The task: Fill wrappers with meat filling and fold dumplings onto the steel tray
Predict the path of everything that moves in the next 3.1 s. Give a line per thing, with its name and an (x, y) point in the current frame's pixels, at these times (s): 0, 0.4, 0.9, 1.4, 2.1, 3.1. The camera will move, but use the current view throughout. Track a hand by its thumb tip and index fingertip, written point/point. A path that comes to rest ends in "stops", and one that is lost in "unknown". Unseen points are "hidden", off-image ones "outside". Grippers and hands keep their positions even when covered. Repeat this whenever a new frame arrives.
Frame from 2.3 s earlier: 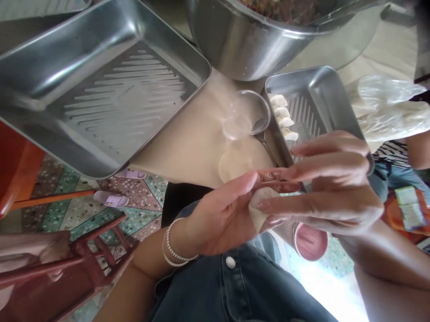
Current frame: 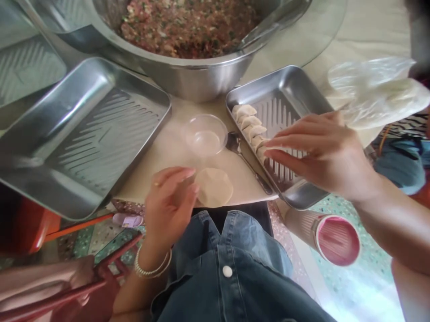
round dumpling wrapper: (214, 186) (214, 186) (215, 184) (214, 186) (214, 216) (194, 189)
long metal spoon: (270, 25) (270, 25) (270, 25) (270, 25) (270, 25) (234, 9)
left hand: (195, 186)/(193, 171) (202, 186)/(203, 174) (201, 186)/(203, 178) (205, 193)/(208, 175) (203, 218)/(216, 191) (175, 169)/(202, 163)
right hand: (266, 156)/(262, 152) (216, 180)/(216, 171) (218, 175)/(222, 175) (224, 205)/(220, 202) (254, 184)/(249, 185) outside/(251, 14)

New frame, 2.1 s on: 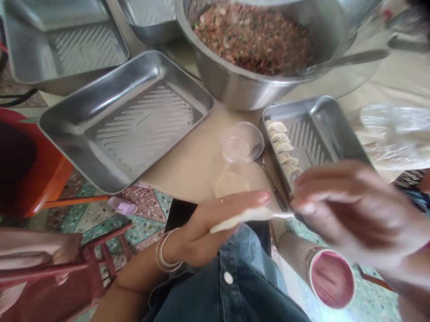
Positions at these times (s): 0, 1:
round dumpling wrapper: (247, 216) (227, 187)
long metal spoon: (341, 61) (314, 34)
left hand: (238, 216)/(262, 193) (216, 164)/(241, 164)
right hand: (302, 194)/(296, 194) (345, 0)/(331, 48)

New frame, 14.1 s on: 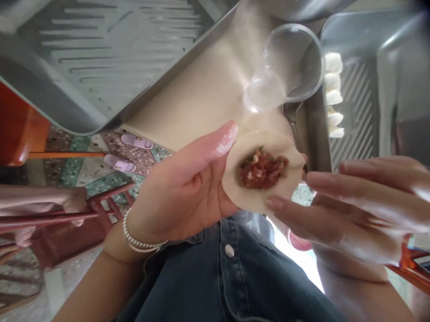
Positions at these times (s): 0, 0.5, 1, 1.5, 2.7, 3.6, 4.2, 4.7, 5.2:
round dumpling wrapper: (262, 171) (260, 164) (256, 178) (300, 126) hidden hidden hidden hidden hidden
portion of meat filling: (261, 169) (264, 162) (281, 143) (302, 120) hidden hidden hidden hidden hidden
left hand: (233, 126)/(291, 107) (264, 120)/(315, 138) unknown

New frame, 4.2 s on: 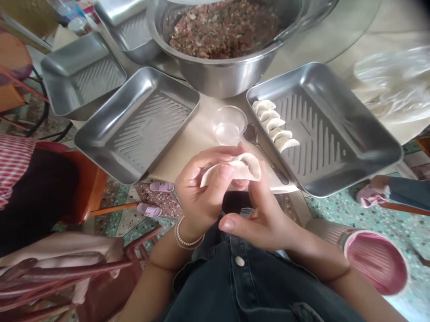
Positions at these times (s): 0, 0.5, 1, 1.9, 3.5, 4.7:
round dumpling wrapper: (232, 170) (232, 180) (222, 173) (239, 180) (291, 157) (294, 157)
round dumpling wrapper: hidden hidden hidden hidden (239, 168) (240, 158)
left hand: (229, 169)/(235, 163) (234, 167)/(234, 145) (228, 164)/(236, 171) (232, 154)/(262, 155) (190, 147)/(211, 142) (216, 172)/(204, 147)
right hand: (217, 228)/(237, 150) (222, 223)/(225, 163) (217, 216)/(238, 144) (247, 185)/(251, 167) (295, 152)/(292, 154) (253, 156)/(249, 158)

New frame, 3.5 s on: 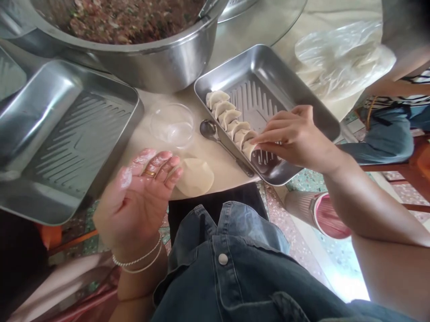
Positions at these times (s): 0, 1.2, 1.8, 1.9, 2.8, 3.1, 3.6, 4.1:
round dumpling wrapper: (195, 176) (188, 167) (193, 186) (193, 185) (184, 174) (179, 172) (166, 160) (162, 160)
left hand: (122, 167)/(151, 155) (164, 189)/(138, 164) (174, 184)/(198, 168) (173, 185)/(199, 169) (159, 169)/(190, 152) (150, 168)/(182, 147) (134, 159)/(154, 134) (127, 156)/(147, 131)
right hand: (253, 145)/(252, 146) (199, 165)/(196, 167) (204, 73)/(191, 40) (200, 20)/outside outside unknown

